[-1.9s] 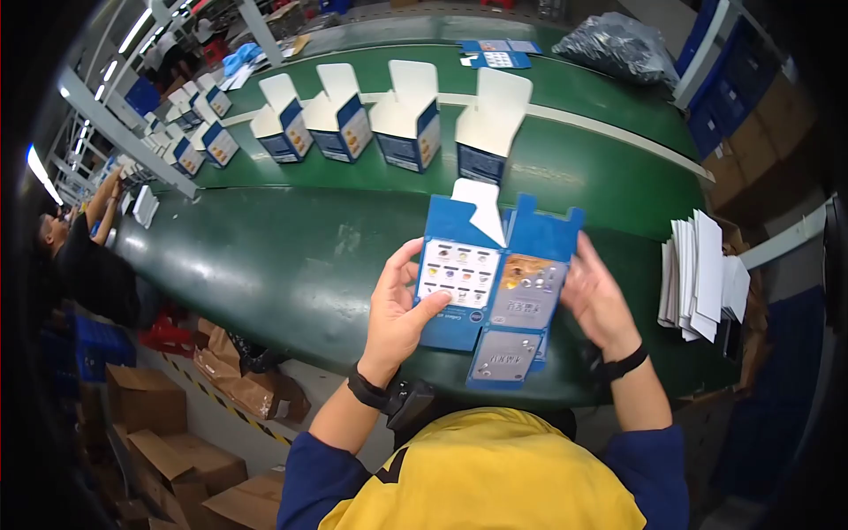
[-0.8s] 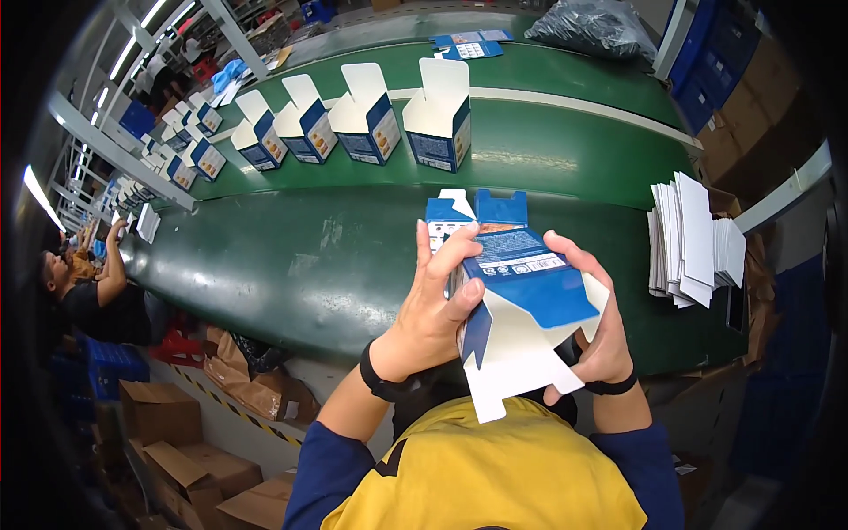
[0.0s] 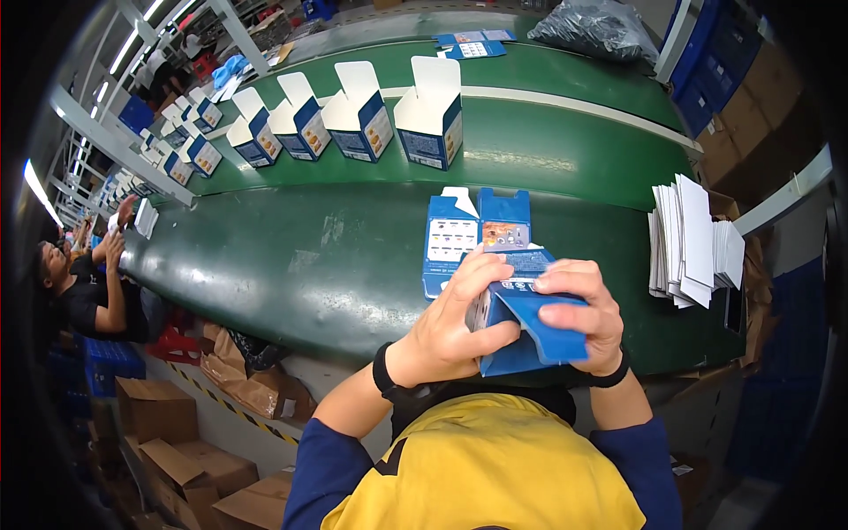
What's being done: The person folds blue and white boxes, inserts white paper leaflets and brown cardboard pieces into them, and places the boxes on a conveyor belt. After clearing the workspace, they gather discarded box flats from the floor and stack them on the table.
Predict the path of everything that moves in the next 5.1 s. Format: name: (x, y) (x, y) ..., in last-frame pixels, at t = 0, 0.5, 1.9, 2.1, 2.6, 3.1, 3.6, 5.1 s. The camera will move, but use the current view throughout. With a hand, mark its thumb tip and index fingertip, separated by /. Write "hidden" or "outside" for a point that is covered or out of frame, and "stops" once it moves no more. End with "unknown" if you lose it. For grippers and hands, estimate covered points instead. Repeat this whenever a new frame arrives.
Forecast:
blue and white box: (526, 315) (528, 316) (517, 117) (499, 116) (491, 111) stops
blue and white box: (477, 229) (477, 229) (477, 229) (477, 229) (552, 231) (622, 248) (696, 268) (658, 276)
left hand: (497, 339)/(518, 326) (511, 332)/(537, 320) (477, 267)/(452, 223) (492, 276)/(468, 225) (505, 277)/(487, 214) (518, 234)/(492, 195) (575, 342)/(582, 247) (577, 326)/(595, 311)
right hand: (536, 368)/(543, 291) (531, 318)/(536, 268) (510, 155)/(543, 91) (500, 151)/(532, 94) (538, 285)/(563, 230) (559, 322)/(576, 271) (572, 329)/(632, 218) (614, 318)/(623, 265)

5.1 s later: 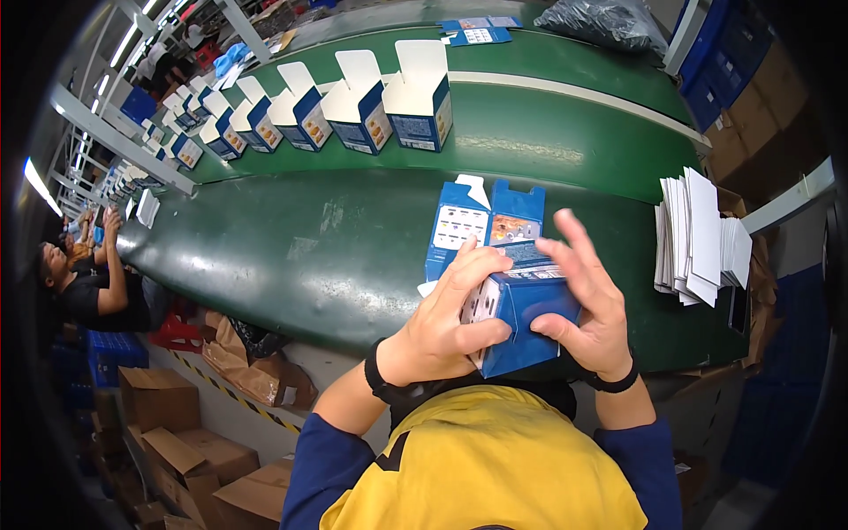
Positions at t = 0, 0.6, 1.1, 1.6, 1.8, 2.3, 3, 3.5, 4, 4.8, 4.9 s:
blue and white box: (519, 307) (525, 321) (554, 284) (494, 88) stops
blue and white box: (485, 228) (485, 228) (485, 228) (485, 228) (485, 228) (515, 226) (629, 241) (638, 274) (640, 278) (623, 278) (623, 280)
left hand: (496, 339)/(508, 326) (504, 339)/(532, 308) (530, 310)/(525, 229) (482, 256)/(458, 201) (501, 253)/(481, 197) (536, 236)/(507, 174) (570, 270)/(541, 196) (549, 284)/(572, 249) (568, 311)/(584, 295) (577, 294)/(620, 283) (578, 295)/(621, 282)
right hand: (531, 337)/(541, 276) (537, 346)/(526, 268) (630, 250)/(588, 181) (498, 113)/(535, 71) (512, 122)/(546, 80) (555, 249)/(577, 200) (565, 305)/(584, 212) (598, 345)/(630, 208) (633, 288)/(630, 205) (598, 289)/(605, 239) (596, 287)/(602, 238)

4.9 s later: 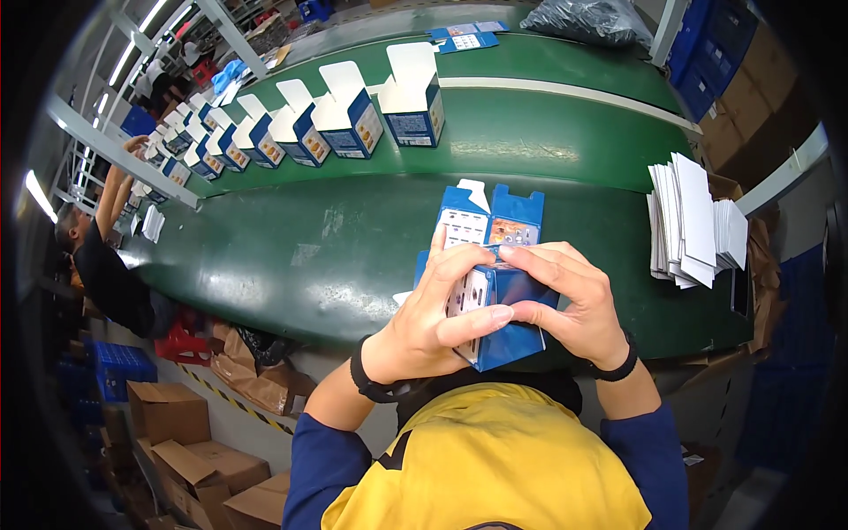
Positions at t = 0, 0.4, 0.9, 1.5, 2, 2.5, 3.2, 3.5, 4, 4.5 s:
blue and white box: (497, 311) (521, 326) (547, 310) (544, 120) (482, 128) stops
blue and white box: (488, 225) (488, 225) (488, 225) (488, 225) (488, 225) (516, 251) (610, 299) (604, 319) (617, 303) (605, 317)
left hand: (491, 326)/(514, 313) (509, 340)/(522, 303) (540, 332)/(511, 253) (492, 285)/(509, 224) (481, 289)/(478, 221) (495, 254)/(448, 212) (592, 396)/(596, 269) (550, 324)/(576, 269) (572, 333)/(608, 296) (583, 342)/(607, 316)
right hand: (511, 317)/(507, 256) (519, 332)/(514, 252) (644, 317)/(580, 205) (536, 160)/(582, 100) (547, 205)/(580, 162) (548, 294)/(584, 239) (590, 342)/(643, 225) (602, 390)/(637, 250) (609, 336)/(642, 241) (611, 339)/(621, 279)

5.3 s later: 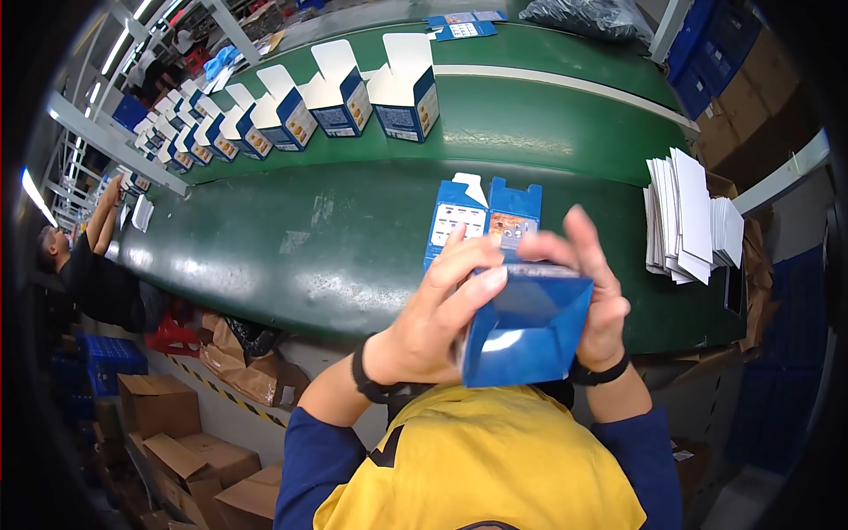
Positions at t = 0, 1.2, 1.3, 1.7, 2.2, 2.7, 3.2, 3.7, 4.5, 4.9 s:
blue and white box: (523, 322) (668, 224) stops
brown and white cardboard insert: hidden (709, 217) (709, 217) (708, 213) (711, 218) (737, 214) (640, 344) (613, 326) (663, 358) (614, 323)
left hand: (506, 338)/(512, 284) (471, 298)/(474, 257) (465, 298)/(465, 257) (463, 299)/(471, 252) (505, 343)/(526, 282) (540, 369)/(570, 310) (592, 335)/(612, 287) (584, 330)/(582, 315) (638, 366)/(637, 316) (596, 329)/(594, 297)
right hand: (550, 353)/(525, 244) (588, 269)/(627, 205) (637, 263)/(667, 216) (698, 251)/(707, 244) (704, 251)/(716, 234) (740, 269)/(749, 236) (652, 348)/(645, 314) (617, 327)/(643, 281) (655, 340)/(670, 324) (742, 264)/(748, 245)

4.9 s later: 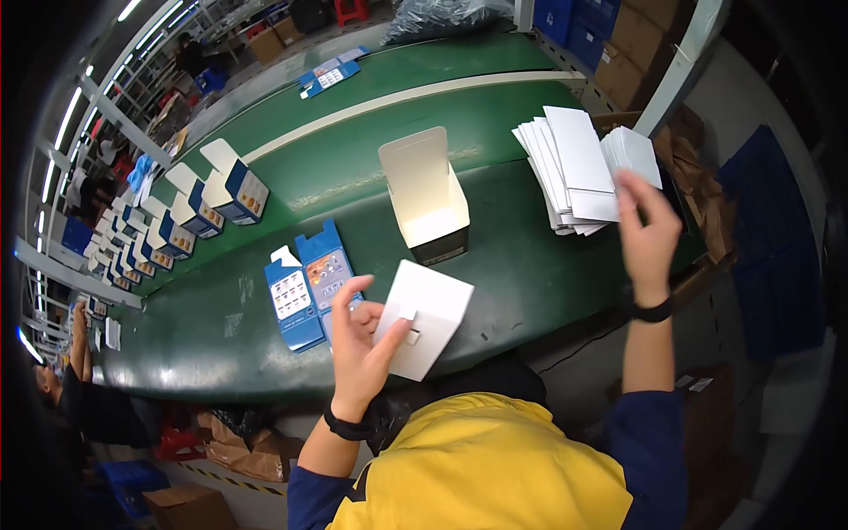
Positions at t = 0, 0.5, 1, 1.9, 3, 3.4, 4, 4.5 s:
brown and white cardboard insert: (424, 318) (464, 348) (455, 301) (474, 301) (507, 323) (493, 297) (470, 275) (460, 319)
white paper leaflet: (636, 156) (640, 158) (667, 143) (489, 309) (486, 345) (495, 299) (478, 287) hidden
left hand: (413, 327)/(407, 296) (432, 356)/(444, 323) (422, 321)/(420, 306) (466, 345)/(472, 296) (485, 342)/(485, 302) (465, 327)/(466, 299) (449, 279)/(443, 262) (433, 312)/(444, 295)
right hand: (613, 199)/(613, 175) (654, 192)/(652, 172) (685, 155)/(681, 141) (527, 285)/(513, 282) (517, 298)/(510, 290) (504, 307)/(503, 287) (485, 298)/(482, 268) (504, 351)/(484, 296)

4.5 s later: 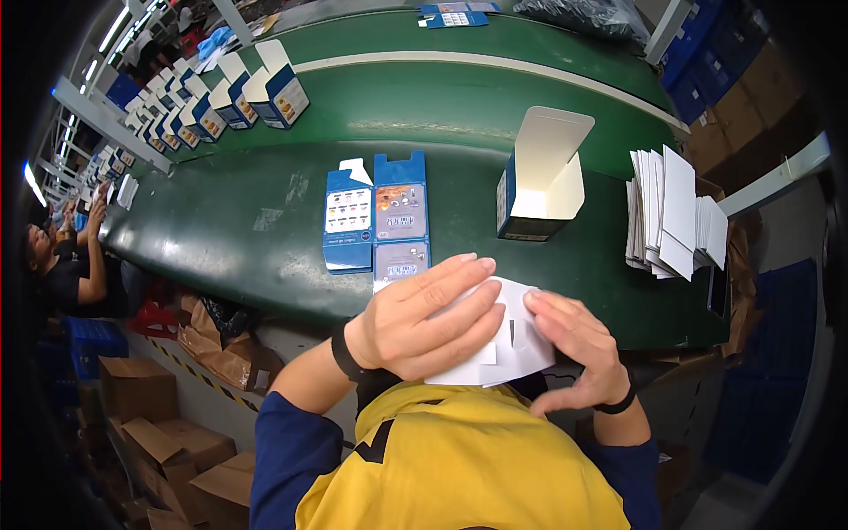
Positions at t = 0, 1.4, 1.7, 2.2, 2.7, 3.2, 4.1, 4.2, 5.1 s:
blue and white box: (541, 185) (541, 185) (541, 185) (534, 195) (525, 197) (525, 201) (530, 200) (531, 197) (538, 197)
brown and white cardboard insert: (501, 338) (583, 262) (636, 168) (560, 170) (557, 180) (535, 198) (531, 188) (525, 198) (534, 204)
left hand: (473, 316)/(493, 305) (560, 229)/(584, 210) (543, 201)/(514, 112) (535, 235)/(516, 144) (529, 231)/(520, 146) (524, 240)/(521, 157) (518, 236)/(517, 167) (516, 235)/(518, 167) (515, 238)/(530, 153)
right hand: (523, 378)/(532, 318) (590, 246)/(566, 187) (624, 184)/(631, 136) (578, 190)/(566, 138) (577, 196)/(549, 153) (563, 212)/(524, 188) (543, 217)/(530, 207) (550, 219)/(531, 210) (548, 225)/(533, 195)

